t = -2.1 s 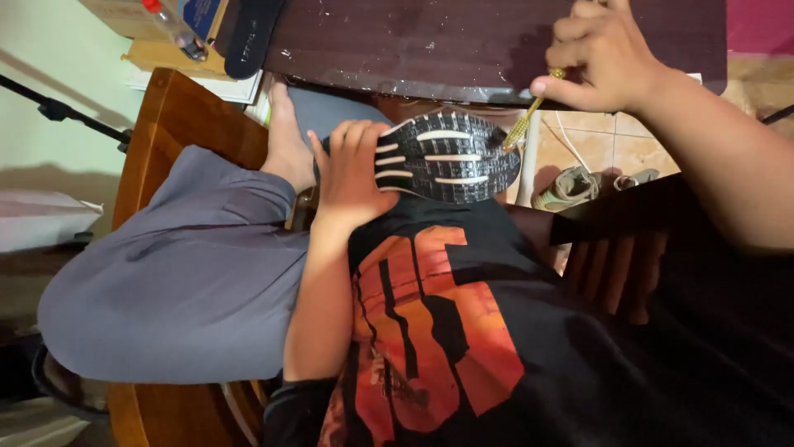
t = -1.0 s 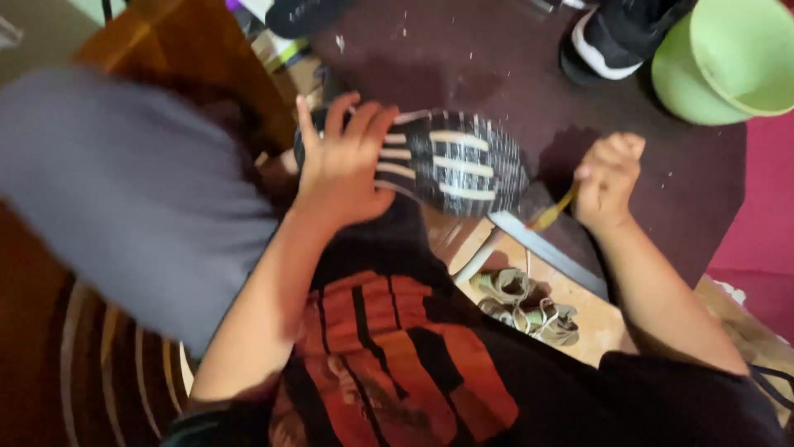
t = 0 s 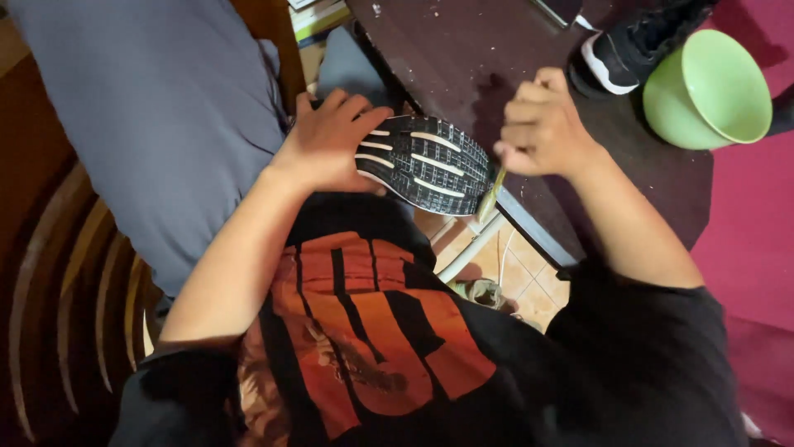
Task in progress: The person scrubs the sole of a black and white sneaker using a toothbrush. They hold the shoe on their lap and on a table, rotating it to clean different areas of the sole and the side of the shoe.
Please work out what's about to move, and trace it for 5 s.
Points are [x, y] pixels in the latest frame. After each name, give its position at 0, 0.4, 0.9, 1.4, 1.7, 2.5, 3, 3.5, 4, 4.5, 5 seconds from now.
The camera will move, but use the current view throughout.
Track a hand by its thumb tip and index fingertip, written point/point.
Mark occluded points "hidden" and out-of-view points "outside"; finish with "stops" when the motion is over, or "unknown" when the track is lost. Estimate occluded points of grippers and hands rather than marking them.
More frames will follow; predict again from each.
yellow toothbrush: [499, 181] [508, 140] [487, 134] [468, 186] [465, 179] [468, 158] [483, 136] [449, 185] [439, 151] [449, 122] [414, 138]
left hand: [380, 194]/[388, 113] [385, 197]/[392, 117] [385, 205]/[397, 128] [385, 206]/[393, 129] [386, 206]/[392, 124] [397, 188]/[413, 138] [401, 199]/[412, 130] [399, 199]/[413, 132] [398, 198]/[411, 133] [399, 201]/[411, 131] [398, 203]/[408, 126]
right hand: [496, 138]/[518, 145] [517, 99]/[518, 112] [497, 99]/[501, 110] [469, 154]/[477, 163] [473, 140]/[491, 155] [479, 133]/[488, 132] [503, 105]/[499, 117] [455, 140]/[481, 158] [459, 117]/[470, 129] [467, 90]/[483, 110] [424, 128]/[452, 124]

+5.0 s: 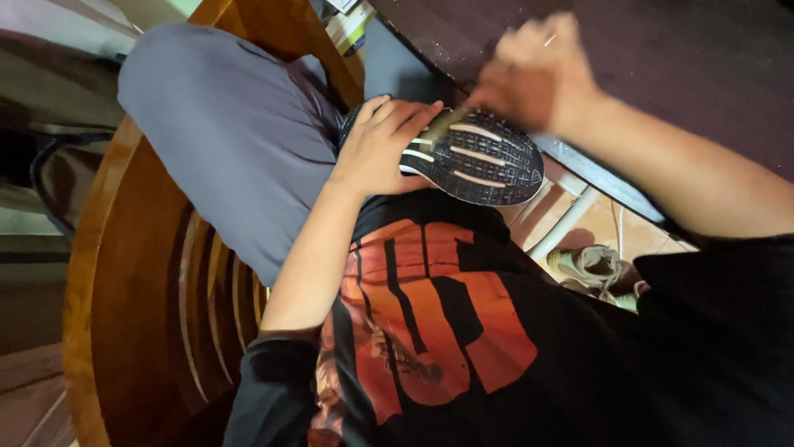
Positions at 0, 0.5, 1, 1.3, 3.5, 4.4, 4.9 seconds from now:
yellow toothbrush: [459, 113] [466, 156] [476, 101] [483, 77] hidden [547, 120] [518, 103]
right hand: [467, 100]/[501, 87] [468, 141]/[490, 126] [489, 94]/[512, 77] [490, 78]/[519, 63] outside [585, 111]/[554, 116] [555, 86]/[520, 102]

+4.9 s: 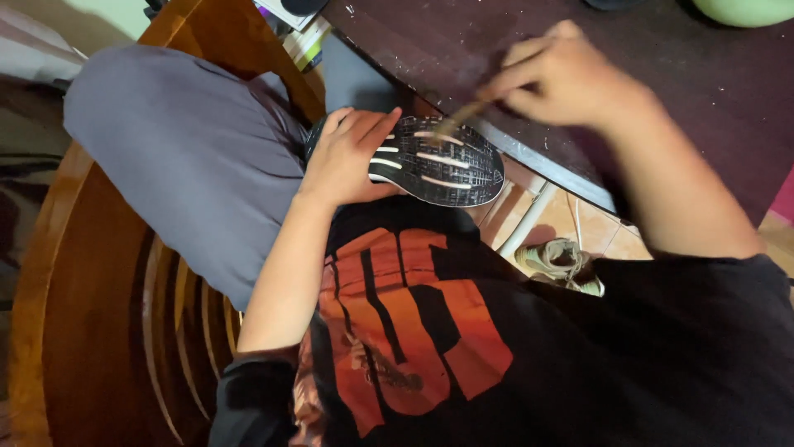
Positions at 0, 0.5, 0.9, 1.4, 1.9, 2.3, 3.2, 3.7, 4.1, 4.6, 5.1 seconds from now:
yellow toothbrush: [471, 110] [473, 151] [491, 121] [464, 160] [442, 138] [474, 153] [476, 186] [515, 143] [516, 136] [517, 142] [508, 103]
right hand: [503, 93]/[474, 110] [504, 118]/[480, 127] [515, 113]/[491, 113] [490, 139]/[468, 155] [476, 128]/[475, 146] [502, 141]/[482, 147] [503, 156]/[486, 159] [543, 135]/[520, 137] [546, 131]/[521, 131] [548, 123]/[521, 123] [543, 108]/[518, 106]

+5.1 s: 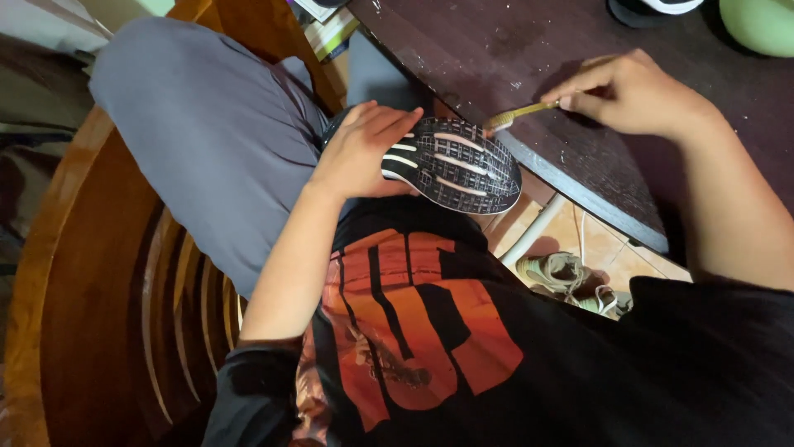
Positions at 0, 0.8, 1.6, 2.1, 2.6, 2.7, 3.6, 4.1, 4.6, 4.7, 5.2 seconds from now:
black and white sneaker: [429, 159] [429, 163] [428, 166] [435, 168] [170, 168] [190, 180] [251, 241] [191, 308] [221, 307] [235, 302] [369, 261]
yellow toothbrush: [531, 109] [511, 139] [491, 156] [514, 159] [562, 134] [551, 132] [604, 239] [605, 268] [600, 274] [601, 277] [674, 295]
left hand: [424, 194]/[421, 114] [423, 194]/[424, 121] [423, 196]/[425, 124] [423, 207]/[425, 125] [194, 278]/[68, 142] [183, 278]/[61, 153] [169, 288]/[218, 214] [107, 267]/[141, 244] [19, 327]/[162, 247] [78, 359]/[185, 245] [308, 299]/[361, 195]
right hand: [565, 117]/[541, 113] [536, 130]/[512, 128] [520, 144]/[499, 150] [553, 146]/[526, 145] [583, 129]/[572, 114] [567, 139]/[560, 117] [617, 255]/[628, 237] [597, 280]/[606, 271] [604, 282]/[608, 267] [608, 277]/[617, 267] [657, 291]/[651, 274]

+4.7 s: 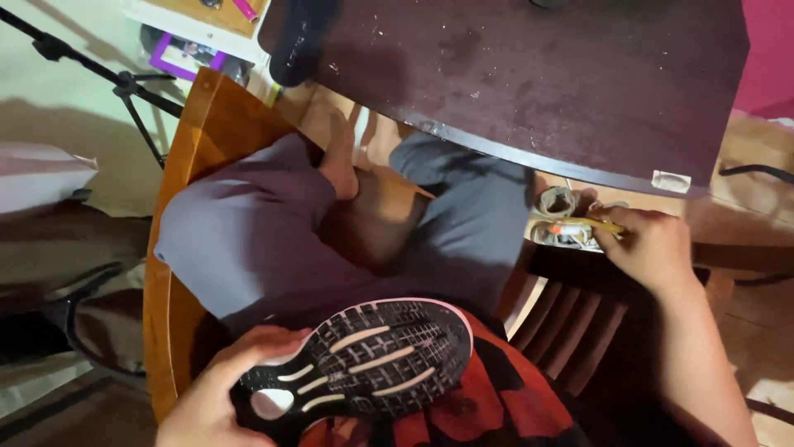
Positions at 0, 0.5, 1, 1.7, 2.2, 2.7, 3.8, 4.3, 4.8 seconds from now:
black and white sneaker: [354, 366] [430, 299] [513, 140] [497, 127] [488, 172] [487, 181] [494, 169] stops
yellow toothbrush: [595, 226] [654, 235] [703, 126] [585, 123] [556, 140] [583, 124] [534, 178] [555, 185] [552, 173]
left hand: outside/[301, 341] [398, 342]/[406, 254] [491, 193]/[460, 118] [497, 176]/[456, 101] [467, 194]/[443, 143] [473, 250]/[477, 216] [455, 262]/[482, 207] [459, 258]/[482, 208] [466, 247]/[481, 207]
right hand: [601, 225]/[606, 214] [642, 235]/[633, 224] [677, 172]/[707, 121] [592, 162]/[588, 145] [568, 175]/[561, 163] [590, 157]/[586, 142] [572, 197]/[555, 192] [593, 177]/[600, 180] [579, 168]/[585, 169]

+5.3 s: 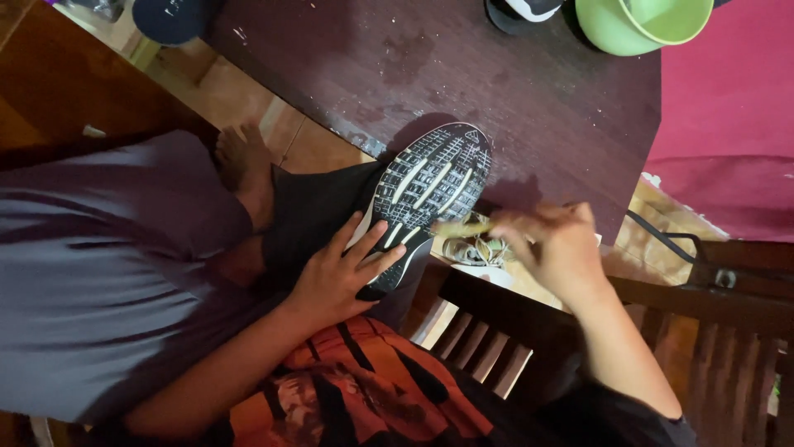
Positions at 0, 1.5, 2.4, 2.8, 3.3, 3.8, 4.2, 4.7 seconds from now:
yellow toothbrush: [479, 228] [450, 235] [466, 224] [449, 247] [468, 224] [459, 232] [452, 229] [444, 222]
left hand: [375, 292]/[405, 251] [374, 301]/[385, 228] [377, 299]/[384, 226] [373, 300]/[385, 225] [373, 299]/[384, 223] [373, 299]/[384, 224] [375, 300]/[384, 224] [383, 297]/[376, 225]
right hand: [499, 228]/[505, 223] [489, 247]/[487, 251] [502, 246]/[501, 247] [485, 259]/[490, 264] [498, 250]/[502, 252] [490, 246]/[482, 246] [481, 244]/[481, 248] [475, 229]/[485, 232]

